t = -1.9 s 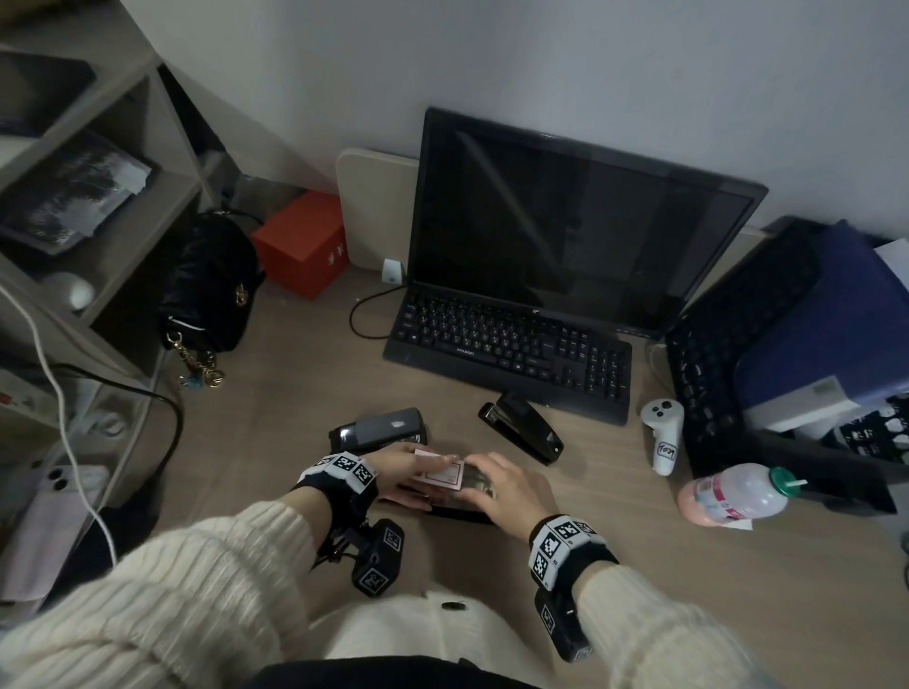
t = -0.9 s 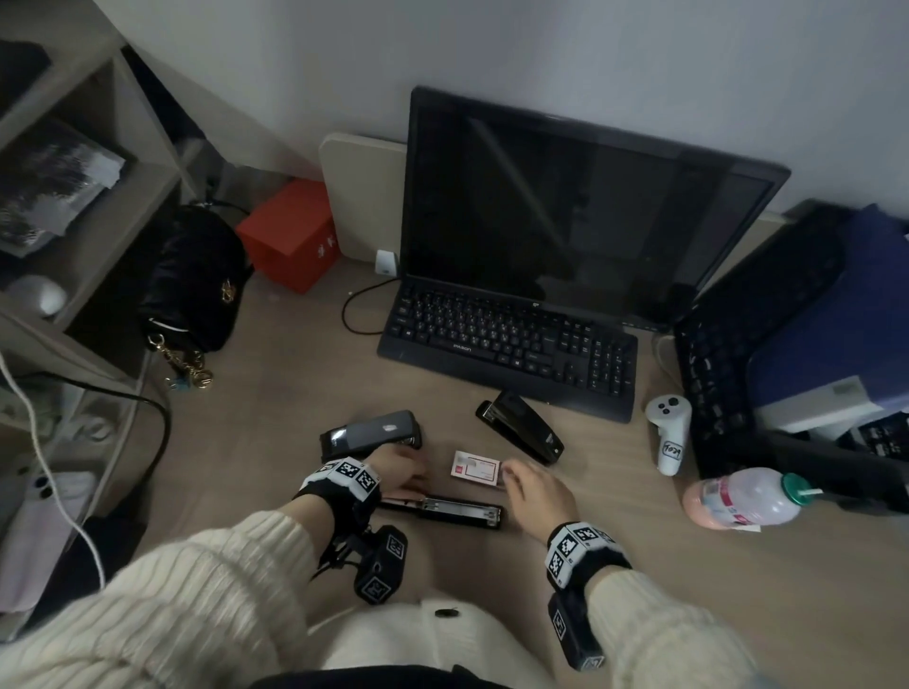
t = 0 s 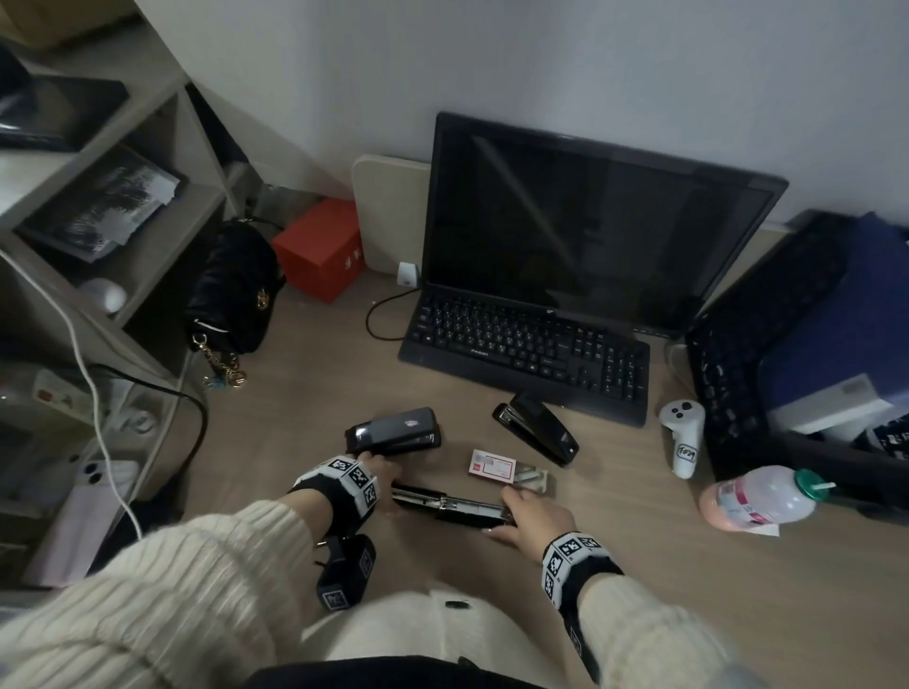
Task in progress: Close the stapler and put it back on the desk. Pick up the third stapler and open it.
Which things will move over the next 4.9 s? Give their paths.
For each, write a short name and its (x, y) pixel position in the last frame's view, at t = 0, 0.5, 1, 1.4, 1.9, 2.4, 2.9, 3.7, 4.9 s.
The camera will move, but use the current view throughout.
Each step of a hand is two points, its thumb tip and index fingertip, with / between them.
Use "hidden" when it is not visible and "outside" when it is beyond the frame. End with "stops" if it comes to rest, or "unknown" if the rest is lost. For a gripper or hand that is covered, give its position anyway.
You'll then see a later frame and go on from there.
slim black stapler: (450, 506) (455, 506) (465, 508) (471, 509) (478, 495) (471, 500) (473, 469) (480, 408) (474, 416)
large gray and black stapler: (393, 432) (393, 432) (393, 432) (393, 432) (393, 432) (393, 432) (393, 432) (393, 432) (416, 444)
left hand: (405, 505)/(395, 480) (421, 510)/(414, 492) (434, 504)/(425, 495) (454, 501)/(451, 485) (463, 506)/(458, 495) (460, 516)/(456, 472) (488, 489)/(451, 481) (457, 420)/(447, 417) (411, 461)/(412, 441)
right hand: (486, 526)/(507, 503) (490, 533)/(512, 503) (495, 531)/(517, 515) (489, 530)/(507, 511) (463, 511)/(480, 488) (478, 490)/(482, 494) (491, 440)/(497, 436) (472, 426)/(488, 424) (482, 432)/(482, 413)

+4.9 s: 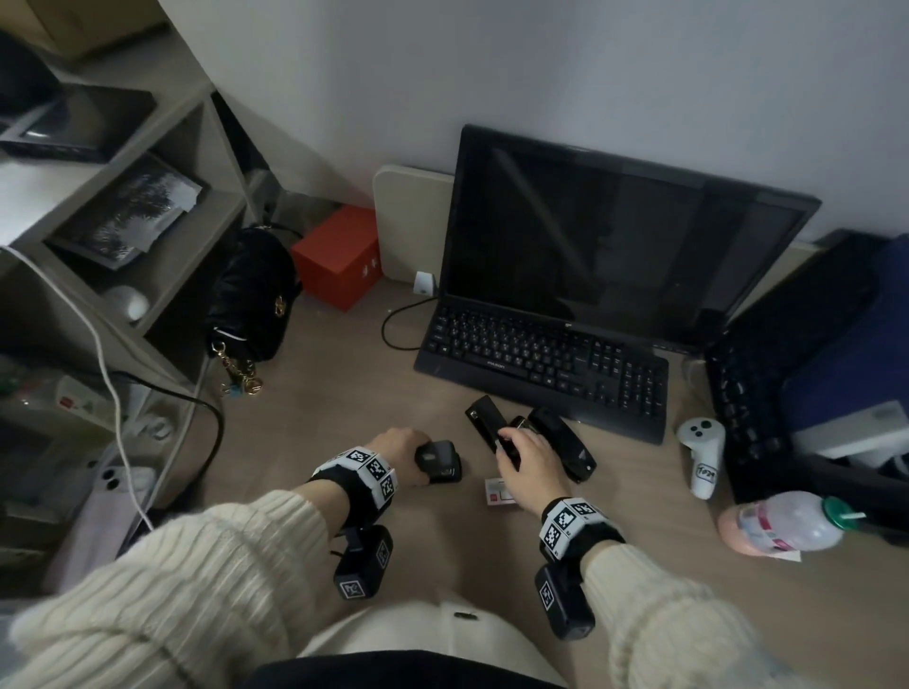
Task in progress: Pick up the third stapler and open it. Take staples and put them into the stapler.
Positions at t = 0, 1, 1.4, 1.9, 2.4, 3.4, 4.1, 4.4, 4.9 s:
large gray and black stapler: (435, 460) (452, 542) (457, 545) (467, 528) (457, 523) (464, 526) stops
silver strip of staples: hidden hidden hidden hidden hidden hidden hidden (528, 479) (501, 452)
left hand: (427, 475)/(428, 454) (451, 532)/(455, 503) (433, 524)/(439, 500) (426, 529)/(436, 495) (411, 534)/(420, 499) (449, 456)/(456, 470) (451, 455)/(455, 470) (464, 452)/(456, 469) (504, 453)/(492, 481)
right hand: (500, 448)/(499, 428) (485, 541)/(490, 527) (506, 548)/(513, 531) (519, 538)/(528, 523) (517, 546)/(528, 532) (546, 491)/(542, 487) (555, 485)/(553, 480) (528, 476)/(529, 477) (507, 456)/(498, 448)

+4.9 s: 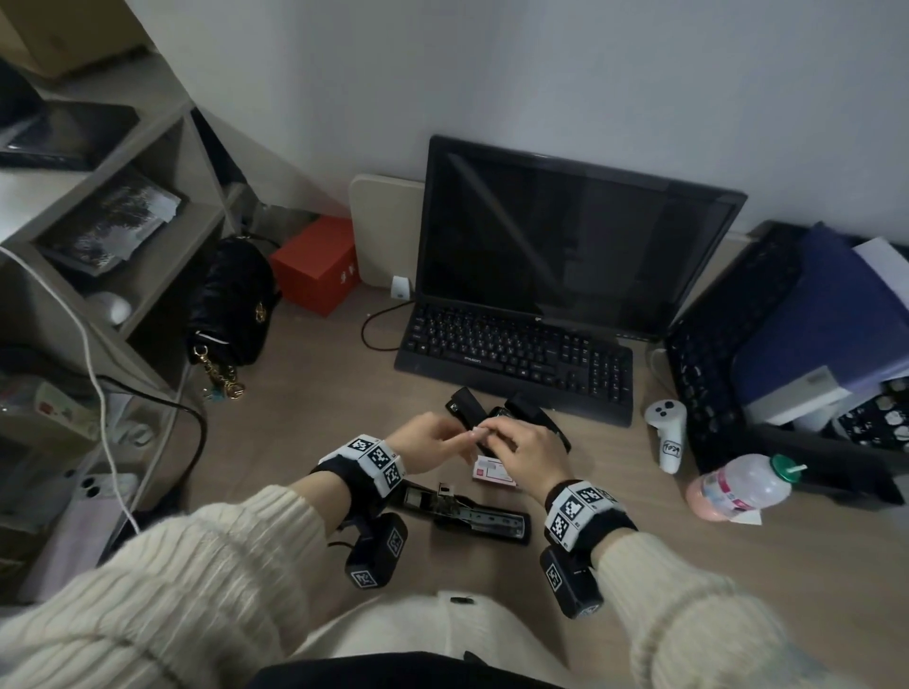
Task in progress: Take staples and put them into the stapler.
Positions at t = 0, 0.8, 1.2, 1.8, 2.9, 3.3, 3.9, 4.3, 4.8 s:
small red and white staple box: (494, 472) (494, 472) (494, 472) (494, 472) (497, 473) (494, 475) (452, 425) (451, 422) (445, 428)
silver strip of staples: (480, 432) (480, 436) (487, 466) (492, 516) hidden hidden hidden hidden hidden
left hand: (483, 432)/(473, 460) (480, 443)/(473, 447) (472, 441)/(456, 450) (436, 479)/(427, 478) (437, 441)/(430, 465) (439, 435)/(436, 456) (463, 417)/(462, 432) (461, 412)/(457, 431) (458, 418)/(453, 439)
right hand: (486, 435)/(477, 429) (477, 459)/(479, 446) (481, 478)/(487, 471) (479, 529)/(502, 520) (496, 491)/(508, 460) (497, 483)/(507, 461) (465, 439)/(469, 409) (479, 421)/(475, 441) (461, 447)/(478, 453)

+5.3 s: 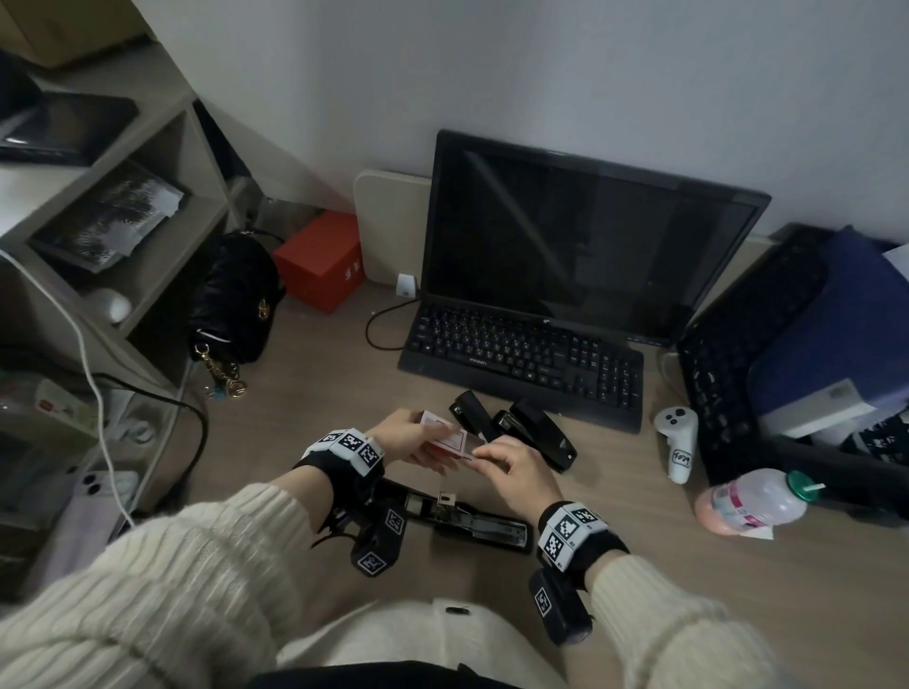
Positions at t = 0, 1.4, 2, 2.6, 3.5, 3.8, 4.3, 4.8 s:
small red and white staple box: (447, 436) (454, 462) hidden hidden hidden hidden (432, 457) (432, 457)
silver strip of staples: (466, 455) (484, 445) (480, 446) (495, 456) hidden hidden (489, 458) (493, 518)
left hand: (459, 426)/(455, 444) (472, 410)/(456, 456) (476, 433)/(476, 464) (489, 449)/(463, 464) (489, 468)/(463, 479) (490, 461)/(463, 476) (497, 450)/(470, 475) (479, 508)/(467, 488)
right hand: (469, 461)/(470, 455) (488, 449)/(488, 465) (480, 460)/(484, 460) (472, 474)/(473, 461) (489, 475)/(483, 472) (480, 476)/(472, 470) (493, 474)/(492, 460) (515, 521)/(518, 521)

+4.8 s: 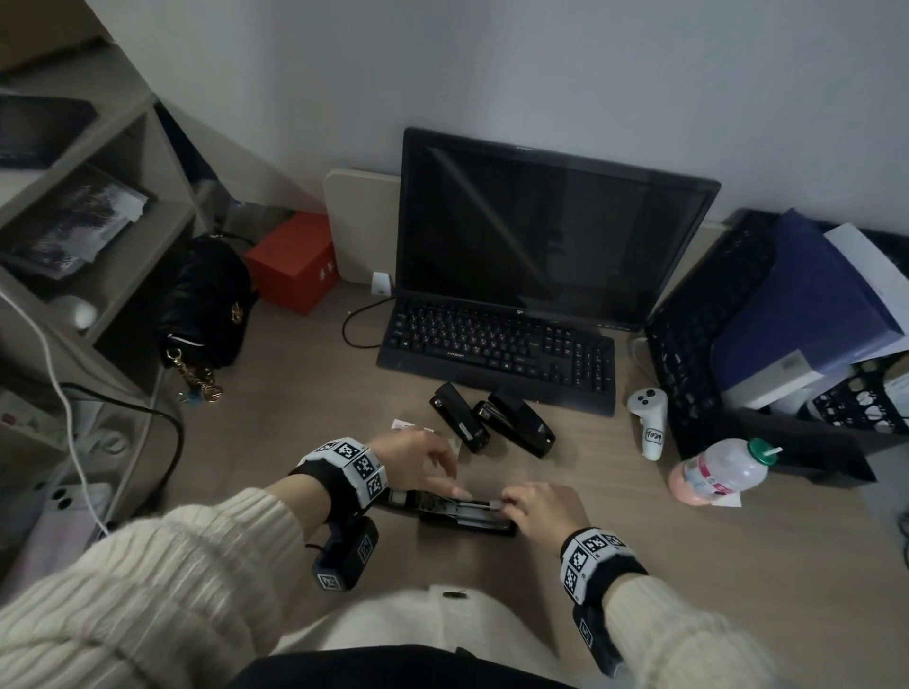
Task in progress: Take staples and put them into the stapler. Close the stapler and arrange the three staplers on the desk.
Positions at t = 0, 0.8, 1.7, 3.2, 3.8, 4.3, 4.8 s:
left hand: (462, 494)/(450, 476) (455, 509)/(456, 487) (455, 505)/(453, 488) (406, 508)/(404, 474) (382, 504)/(389, 479) (419, 503)/(418, 481) (459, 505)/(435, 482)
right hand: (498, 505)/(502, 505) (503, 507)/(499, 504) (500, 512)/(499, 504) (484, 540)/(496, 497) (483, 528)/(504, 505) (484, 518)/(488, 486) (463, 503)/(470, 448)

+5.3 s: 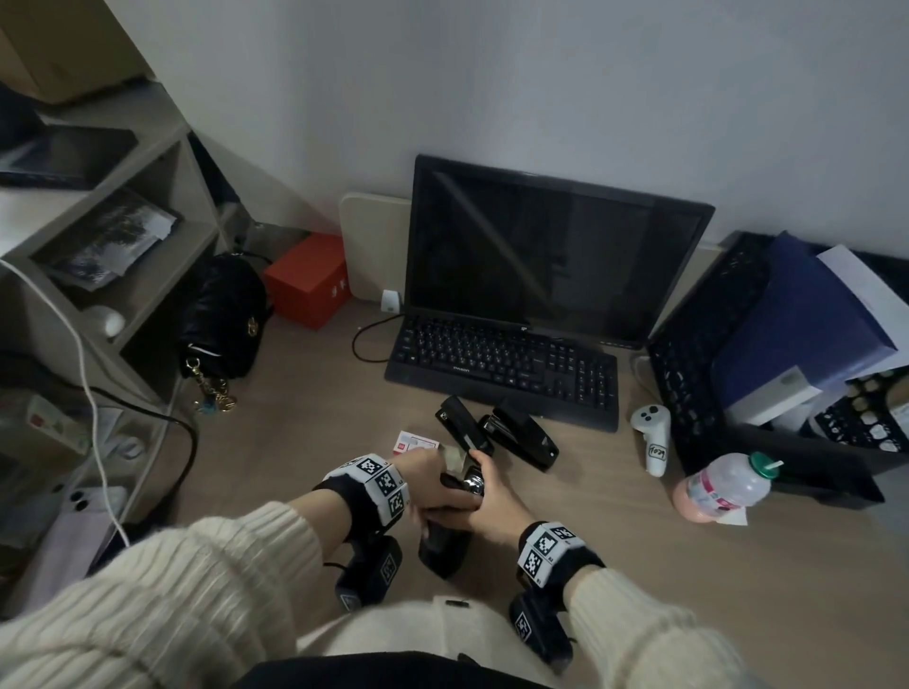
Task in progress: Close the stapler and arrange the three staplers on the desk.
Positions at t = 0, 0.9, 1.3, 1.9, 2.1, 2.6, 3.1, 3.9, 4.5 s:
large gray and black stapler: (450, 521) (462, 517) (456, 509) (392, 500) (367, 497) (362, 477) (419, 445) (419, 442) (414, 423)
small red and white staple box: (423, 448) (423, 448) (423, 448) (420, 446) (418, 445) (425, 450) (479, 479) (493, 487) (507, 497)
left hand: (477, 498)/(437, 499) (458, 480)/(423, 492) (468, 512)/(449, 503) (399, 494)/(383, 489) (376, 488)/(353, 487) (384, 465)/(356, 466) (444, 427)/(411, 438) (436, 469)/(413, 471) (430, 443)/(403, 455)
right hand: (434, 516)/(471, 446) (456, 497)/(476, 470) (447, 488)/(460, 483) (435, 453)/(435, 453) (421, 463)/(418, 449) (435, 483)/(422, 464) (508, 491)/(510, 488) (489, 464)/(494, 469) (519, 456)/(537, 449)

